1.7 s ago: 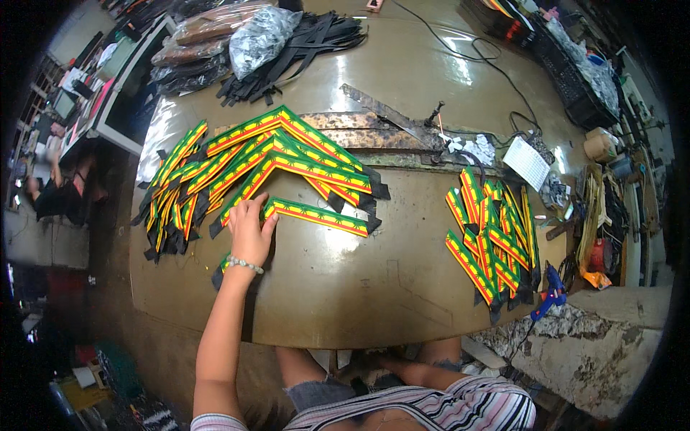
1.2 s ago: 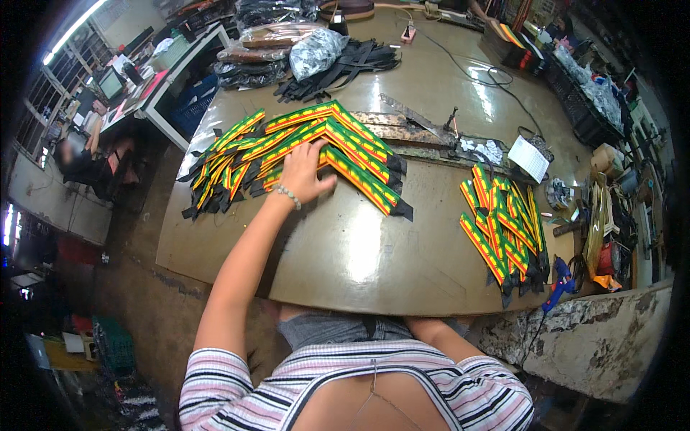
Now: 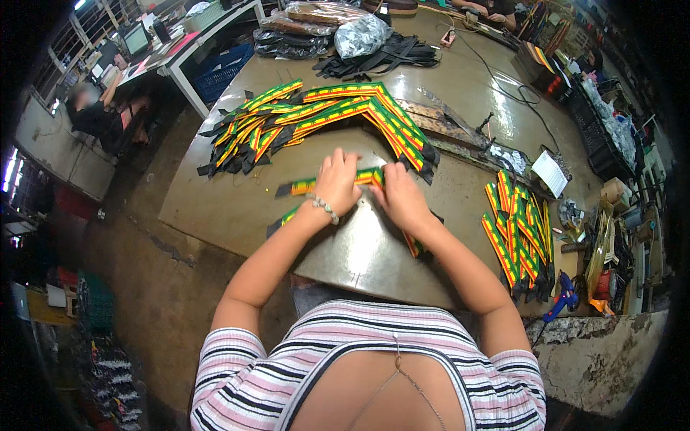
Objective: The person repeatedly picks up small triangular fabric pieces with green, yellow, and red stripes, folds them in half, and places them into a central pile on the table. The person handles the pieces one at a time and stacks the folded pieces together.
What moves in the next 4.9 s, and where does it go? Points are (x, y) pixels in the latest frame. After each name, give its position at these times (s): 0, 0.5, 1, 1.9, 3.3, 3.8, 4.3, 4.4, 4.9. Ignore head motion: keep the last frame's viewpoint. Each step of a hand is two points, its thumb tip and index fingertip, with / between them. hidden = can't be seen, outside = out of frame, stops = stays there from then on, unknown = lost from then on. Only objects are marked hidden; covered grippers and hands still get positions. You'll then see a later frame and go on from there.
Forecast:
stack of V-shaped striped straps: (369, 106) (361, 102) (392, 97) (378, 154) stops
left hand: (353, 183)/(358, 154) (335, 119)/(336, 84) (369, 113)/(357, 84) (294, 338)/(291, 334) outside unknown
right hand: (373, 188)/(384, 170) (369, 137)/(387, 93) (411, 141)/(423, 100) (454, 362)/(457, 355) unknown

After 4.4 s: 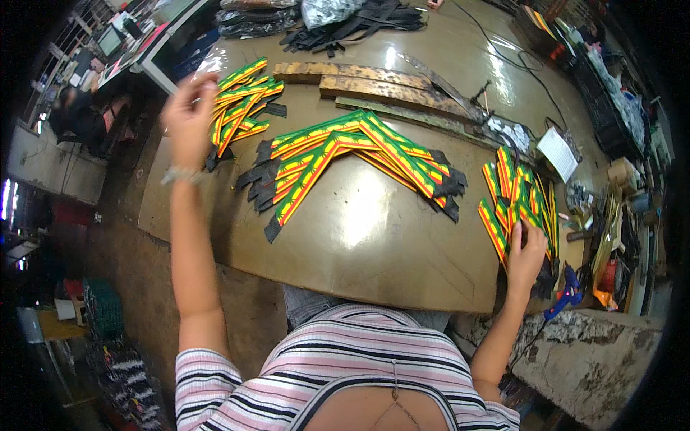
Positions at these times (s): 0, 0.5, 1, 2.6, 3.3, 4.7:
green, yellow and red fabric strip: hidden (223, 120) (284, 129) (437, 117) (438, 118) (467, 69)
green, yellow and red fabric strip: (528, 220) (522, 224) (519, 181) (490, 133) (493, 139) hidden
left hand: (199, 91)/(206, 78) (235, 106)/(232, 102) (333, 145)/(308, 97) (470, 102)/(462, 103) (466, 101)/(460, 102) (467, 74)/(458, 60)
right hand: (523, 224)/(529, 222) (519, 225)/(523, 225) (514, 173)/(515, 173) (484, 108)/(480, 119) (485, 108)/(480, 115) (540, 79)/(541, 71)

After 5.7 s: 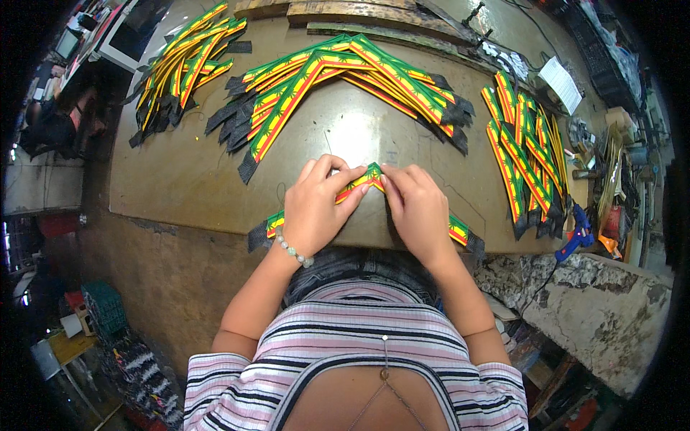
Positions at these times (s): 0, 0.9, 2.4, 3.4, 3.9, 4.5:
green, yellow and red fabric strip: (315, 205) (322, 207) (301, 97) stops
green, yellow and red fabric strip: (426, 209) (429, 208) (413, 99) stops
green, yellow and red fabric strip: hidden hidden hidden (263, 22) (426, 31) (432, 37)
green, yellow and red fabric strip: (523, 167) (523, 167) (517, 153) (548, 66) (502, 51) (503, 56)
left hand: (364, 190)/(363, 171) (365, 192)/(365, 173) (271, 26)/(261, 21) (284, 0)/outside (460, 19)/(453, 22) (461, 25)/(454, 28)
right hand: (388, 184)/(385, 170) (392, 202)/(376, 164) (510, 157)/(517, 142) (531, 51)/(528, 51) (485, 33)/(479, 38) (481, 35)/(477, 42)

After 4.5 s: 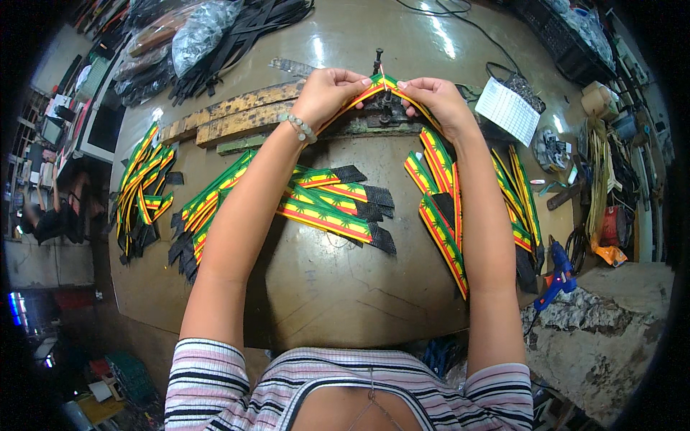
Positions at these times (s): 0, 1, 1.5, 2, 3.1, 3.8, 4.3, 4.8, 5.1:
green, yellow and red fabric strip: (343, 110) (340, 98) (283, 294) (289, 295) (294, 302) (290, 296) (298, 300) (233, 202) (242, 199)
green, yellow and red fabric strip: (420, 109) (428, 87) (356, 307) (364, 306) (365, 306) (366, 303) (362, 311) (331, 222) (307, 232)
green, yellow and red fabric strip: hidden hidden (445, 249) (445, 249) (445, 249) (445, 249) (445, 249) (441, 222) (442, 216)
left hand: (371, 83)/(368, 86) (366, 64)/(362, 66) (299, 303)/(296, 289) (303, 301)/(298, 287) (303, 303)/(299, 289) (302, 302)/(297, 288) (300, 307)/(298, 293) (260, 225)/(252, 213) (196, 154)/(195, 134)
right hand: (397, 85)/(398, 92) (409, 57)/(408, 62) (327, 300)/(328, 283) (324, 296)/(327, 283) (332, 306)/(314, 289) (330, 299)/(314, 281) (324, 309)/(323, 296) (439, 231)/(455, 214) (441, 229)/(453, 214)

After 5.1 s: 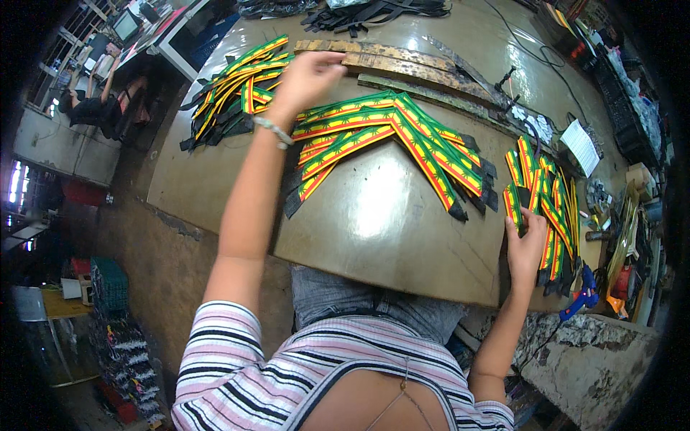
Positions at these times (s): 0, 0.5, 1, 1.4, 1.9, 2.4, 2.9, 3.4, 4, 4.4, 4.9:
green, yellow and red fabric strip: hidden (246, 87) (446, 60) (460, 94) (462, 98) (461, 100) (461, 101) (456, 68) (332, 239) (332, 244) (333, 251)
green, yellow and red fabric strip: (514, 210) (547, 223) (540, 129) (519, 118) (519, 119) (521, 119) (520, 120) (523, 124) (433, 256) (428, 258) (431, 265)
left hand: (341, 70)/(342, 56) (271, 66)/(265, 59) (486, 53)/(480, 53) (497, 85)/(489, 84) (497, 85)/(492, 87) (498, 88)/(492, 88) (497, 87)/(492, 87) (505, 58)/(498, 55) (377, 235)/(378, 222) stops
right hand: (512, 219)/(522, 212) (566, 205)/(560, 202) (534, 98)/(530, 103) (516, 94)/(510, 101) (513, 95)/(509, 102) (515, 95)/(511, 102) (513, 97)/(510, 104) (515, 100)/(511, 105) (406, 235)/(409, 223) (402, 237)/(405, 226) (400, 243)/(403, 224)

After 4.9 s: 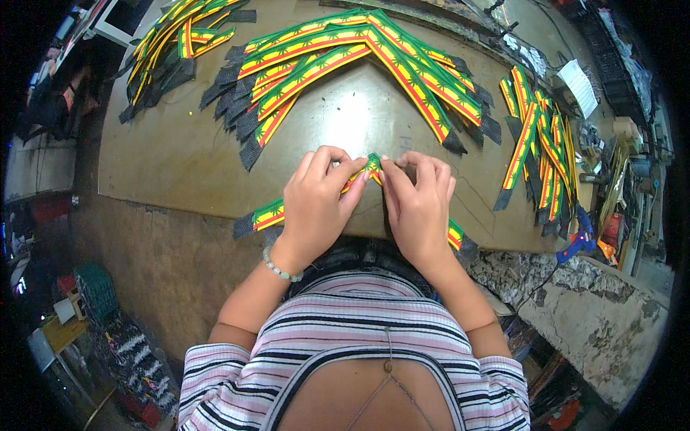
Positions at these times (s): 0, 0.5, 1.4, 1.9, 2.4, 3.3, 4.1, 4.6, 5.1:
green, yellow and red fabric strip: (307, 199) (306, 204) (306, 192) (309, 76) (313, 72) (313, 72) hidden hidden hidden
green, yellow and red fabric strip: (423, 205) (421, 207) (409, 202) (448, 104) (421, 106) stops
green, yellow and red fabric strip: hidden hidden hidden hidden (165, 46) outside (456, 14) (454, 18) (452, 21)
green, yellow and red fabric strip: (520, 152) (520, 152) (520, 152) (516, 148) (522, 142) (547, 70) (513, 50) stops
left hand: (363, 179)/(361, 164) (361, 179)/(362, 164) (363, 172)/(358, 154) (409, 61)/(389, 56) (192, 13)/(192, 5) outside (485, 9)/(476, 9) stops
right hand: (387, 183)/(389, 160) (391, 196)/(377, 163) (397, 182)/(401, 171) (522, 138)/(535, 145) (526, 137)/(531, 141) (538, 41)/(532, 48) (505, 22)/(498, 30) stops

